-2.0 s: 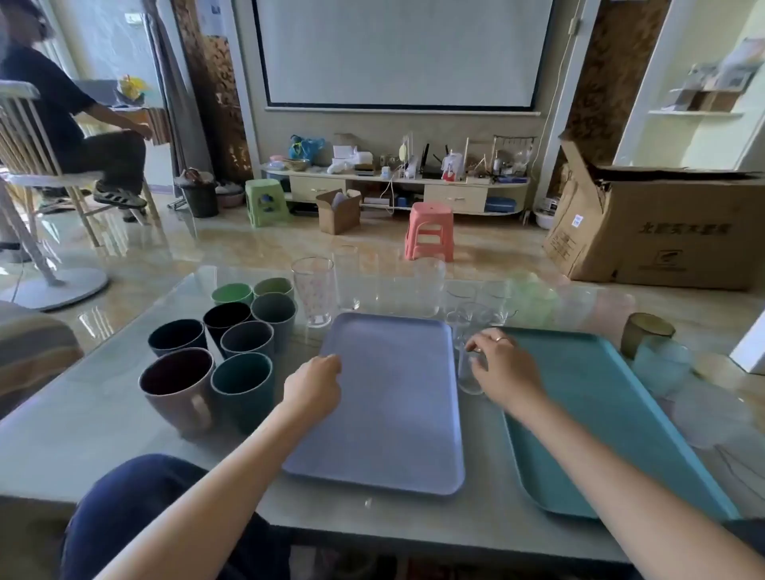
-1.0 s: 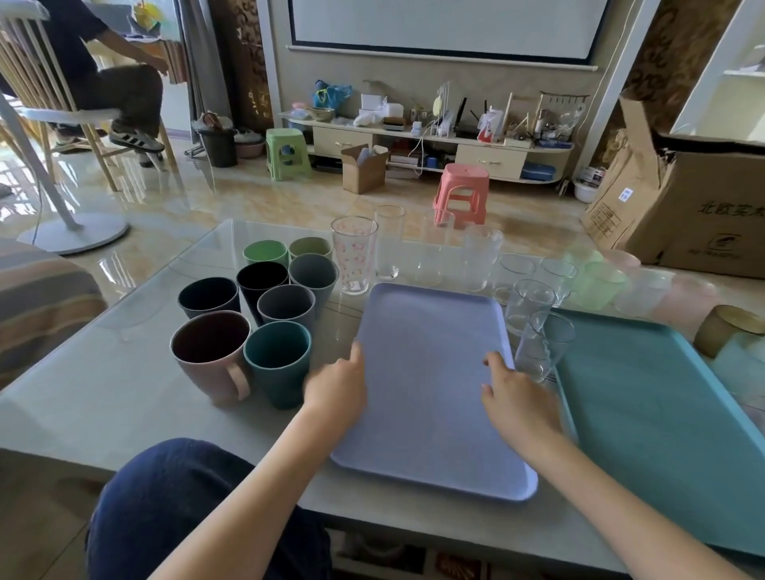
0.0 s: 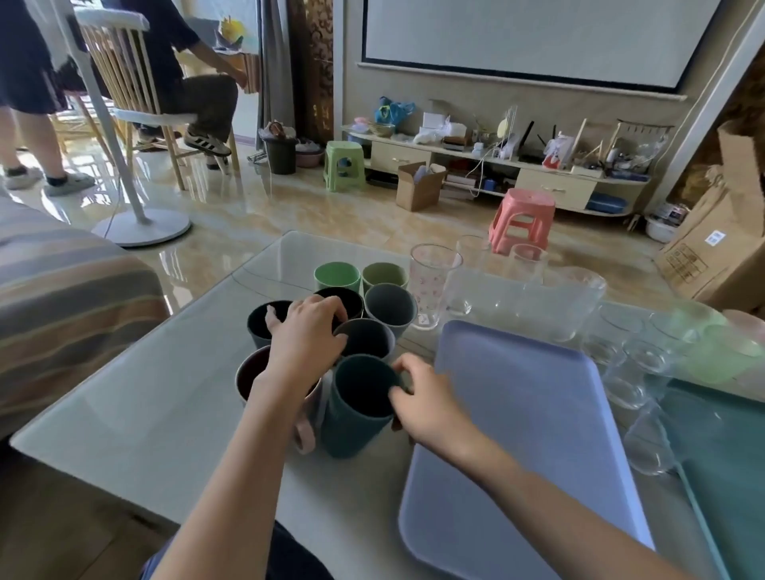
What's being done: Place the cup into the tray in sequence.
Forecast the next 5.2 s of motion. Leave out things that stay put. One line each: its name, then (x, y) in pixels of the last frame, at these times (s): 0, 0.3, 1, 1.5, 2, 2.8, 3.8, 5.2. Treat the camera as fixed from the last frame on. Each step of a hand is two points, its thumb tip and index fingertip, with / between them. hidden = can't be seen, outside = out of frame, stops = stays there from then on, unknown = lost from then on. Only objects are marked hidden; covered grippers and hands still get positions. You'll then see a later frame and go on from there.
teal cup: (360, 403) (476, 338) (472, 317) (481, 303) stops
dark gray ribbed cup: (365, 341) (364, 361) (378, 357) (417, 365) (479, 346) (484, 340) stops
light gray-green cup: (390, 309) (390, 309) (390, 309) (390, 309) (390, 309) (390, 309) (410, 360) (486, 399)
black cup: (342, 301) (342, 301) (342, 301) (342, 301) (342, 301) (339, 308) (350, 346) (387, 369)
left hand: (344, 330)/(344, 317) (341, 335)/(337, 322) (346, 321)/(362, 312) (383, 332)/(397, 320) (426, 395)/(429, 376) (345, 326)/(348, 312) (383, 364)/(394, 348) (397, 368)/(407, 310)
right hand: (394, 384)/(385, 379) (518, 332)/(508, 332) (495, 298)/(492, 310) (404, 400)/(432, 323) (453, 357)/(492, 330) (405, 339)/(412, 308) (403, 374)/(411, 331) (452, 412)/(510, 355)

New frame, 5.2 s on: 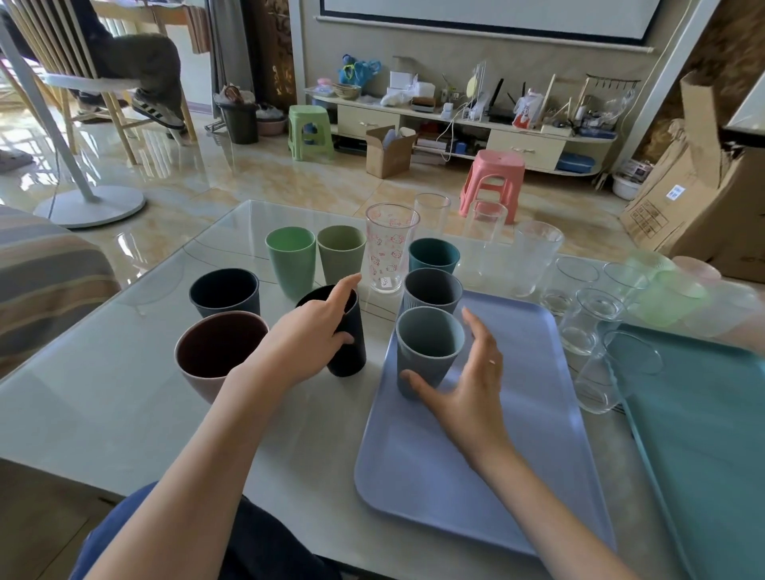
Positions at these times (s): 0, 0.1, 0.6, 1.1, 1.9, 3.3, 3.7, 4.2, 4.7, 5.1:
light gray-green cup: (427, 349) (428, 349) (455, 349) (455, 349) (434, 337) (418, 341) stops
black cup: (339, 331) (337, 325) (368, 335) (404, 378) (409, 413) stops
olive ribbed cup: (341, 251) (341, 251) (341, 251) (341, 251) (341, 251) (341, 251) (341, 251) (334, 255) (346, 306) (346, 305)
light green cup: (292, 259) (292, 259) (292, 259) (292, 259) (292, 259) (292, 259) (292, 259) (292, 259) (295, 287) (298, 287)
navy ribbed cup: (226, 293) (226, 293) (226, 293) (226, 293) (226, 293) (226, 293) (226, 293) (226, 293) (226, 293) (237, 281)
left hand: (351, 329)/(358, 271) (347, 324)/(347, 284) (370, 336)/(382, 306) (412, 345)/(413, 335) (411, 328)/(415, 323) (388, 288)/(389, 296) (286, 295)/(264, 277) (273, 308)/(266, 297) (288, 310)/(294, 290) (311, 312)/(288, 293)
right hand: (403, 368)/(461, 309) (406, 367)/(457, 309) (365, 368)/(411, 292) (383, 405)/(442, 318) (396, 452)/(439, 362) (481, 412)/(483, 355) (374, 220)/(373, 211) (333, 241)/(305, 236) (324, 288)/(311, 294) (325, 291)/(315, 297)

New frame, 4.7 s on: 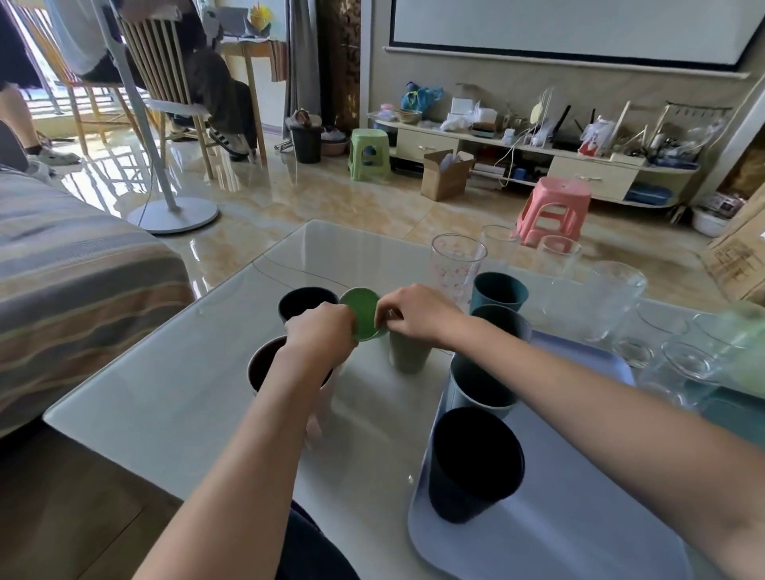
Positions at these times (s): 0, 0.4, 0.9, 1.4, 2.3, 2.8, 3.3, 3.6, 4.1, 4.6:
olive ribbed cup: (409, 338) (409, 338) (403, 331) (489, 235) (551, 326) (548, 327) (561, 313) stops
light green cup: (361, 316) (362, 315) (396, 290) stops
navy ribbed cup: (306, 306) (309, 307) (342, 300) (362, 331) (411, 340) (424, 343) (433, 274) (531, 249) (588, 369) (561, 372)
left hand: (350, 336)/(356, 316) (371, 340)/(350, 318) (356, 328)/(362, 316) (367, 327)/(388, 322) (405, 332)/(429, 342) (412, 330)/(442, 345) (423, 270)/(444, 272) (510, 263)/(529, 244) (493, 321)/(494, 328) (503, 329)/(502, 326)
right hand: (387, 318)/(372, 322) (387, 321)/(377, 325) (396, 312)/(380, 319) (521, 232)/(497, 224) (561, 317)/(542, 319) (546, 329)/(531, 327) (460, 308)/(480, 249) (483, 299)/(519, 253) (550, 394)/(589, 363) (527, 399)/(565, 364)

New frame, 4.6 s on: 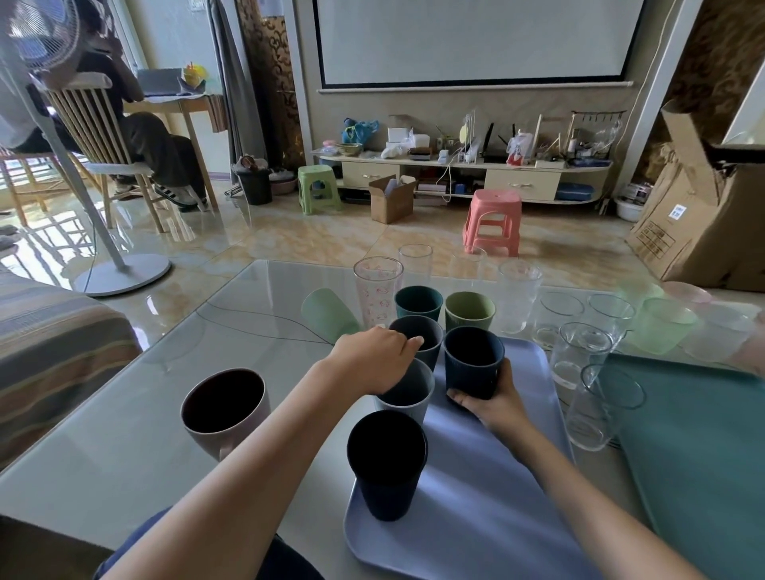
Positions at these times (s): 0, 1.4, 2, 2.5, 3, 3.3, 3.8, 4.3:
light green cup: (331, 316) (321, 313) (412, 283) (492, 415) (478, 419) (474, 415) stops
left hand: (407, 335)/(413, 333) (315, 317)/(314, 311) (421, 287)/(417, 286) (408, 346)/(405, 334) (387, 359)/(412, 345) (384, 358)/(411, 348) (383, 354)/(409, 346) (323, 339)/(354, 326)
right hand: (448, 394)/(478, 357) (337, 343)/(325, 291) (390, 311)/(416, 255) (477, 467)/(496, 404) (468, 465)/(480, 403) (461, 461)/(476, 400) (454, 455)/(471, 397) (520, 469)/(514, 400)

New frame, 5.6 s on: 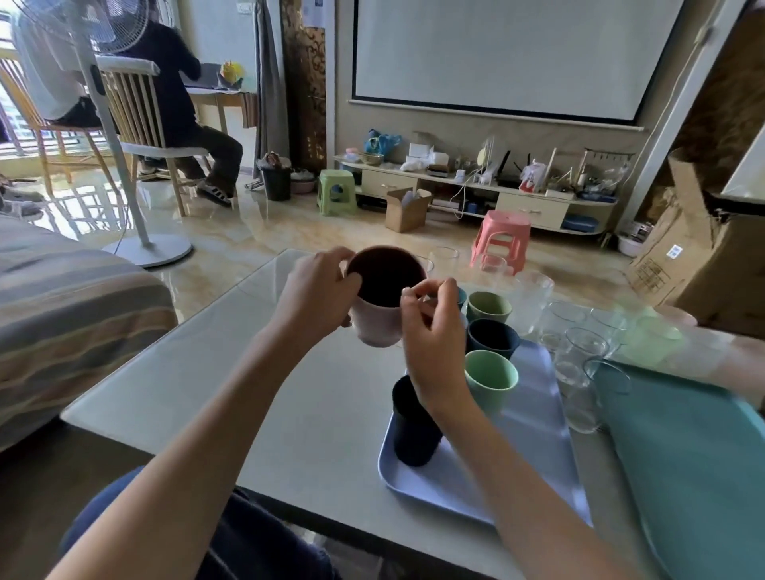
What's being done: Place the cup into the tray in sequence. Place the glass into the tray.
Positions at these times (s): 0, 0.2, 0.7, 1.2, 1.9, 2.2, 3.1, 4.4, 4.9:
pink mug: (384, 295) (489, 309) (509, 445) (496, 441) (489, 439) (490, 439) (489, 440) (480, 433) (480, 433)
left hand: (347, 274)/(362, 259) (457, 277)/(459, 262) (447, 397)/(433, 401) (447, 433)/(442, 421) (443, 435)/(440, 421) (433, 363)/(434, 370) (414, 364)/(411, 361) (399, 283)/(413, 262) (407, 276)/(404, 276)
right hand: (407, 288)/(414, 294) (523, 302)/(531, 307) (545, 439)/(546, 447) (521, 440)/(527, 451) (509, 442)/(519, 447) (516, 445)/(520, 448) (520, 453)/(519, 451) (520, 284)/(517, 280) (462, 278)/(461, 263)

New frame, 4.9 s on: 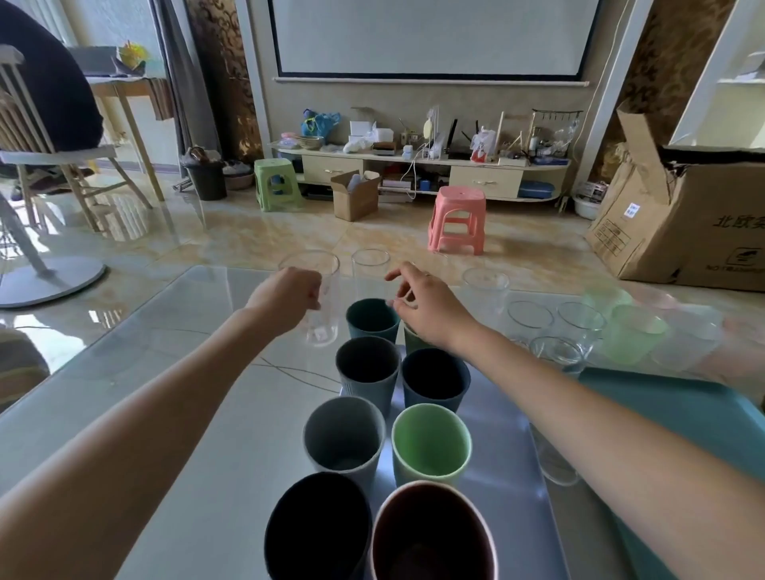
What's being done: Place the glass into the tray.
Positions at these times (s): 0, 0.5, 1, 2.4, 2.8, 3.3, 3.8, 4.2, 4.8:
pink-patterned glass: (313, 298) (439, 235) (529, 283) (493, 342) stops
slim clear glass: (371, 277) (371, 277) (371, 277) (371, 277) (371, 277) (372, 277) (373, 277) (376, 275) (384, 217)
frosted clear glass: (483, 297) (483, 297) (483, 297) (483, 297) (483, 297) (483, 297) (481, 297) (486, 292) (523, 233)
left hand: (319, 299)/(311, 303) (432, 231)/(431, 226) (542, 274)/(536, 268) (450, 334)/(465, 295) (445, 346)/(450, 332) (399, 268)/(398, 236) (386, 281)/(376, 246) (399, 281)/(382, 278) (417, 201)/(382, 189)
right hand: (388, 297)/(386, 276) (409, 265)/(457, 167) (528, 273)/(535, 219) (484, 338)/(514, 280) (484, 338)/(515, 285) (487, 274)/(505, 240) (468, 299)/(473, 270) (463, 293)/(473, 261) (519, 237)/(545, 185)

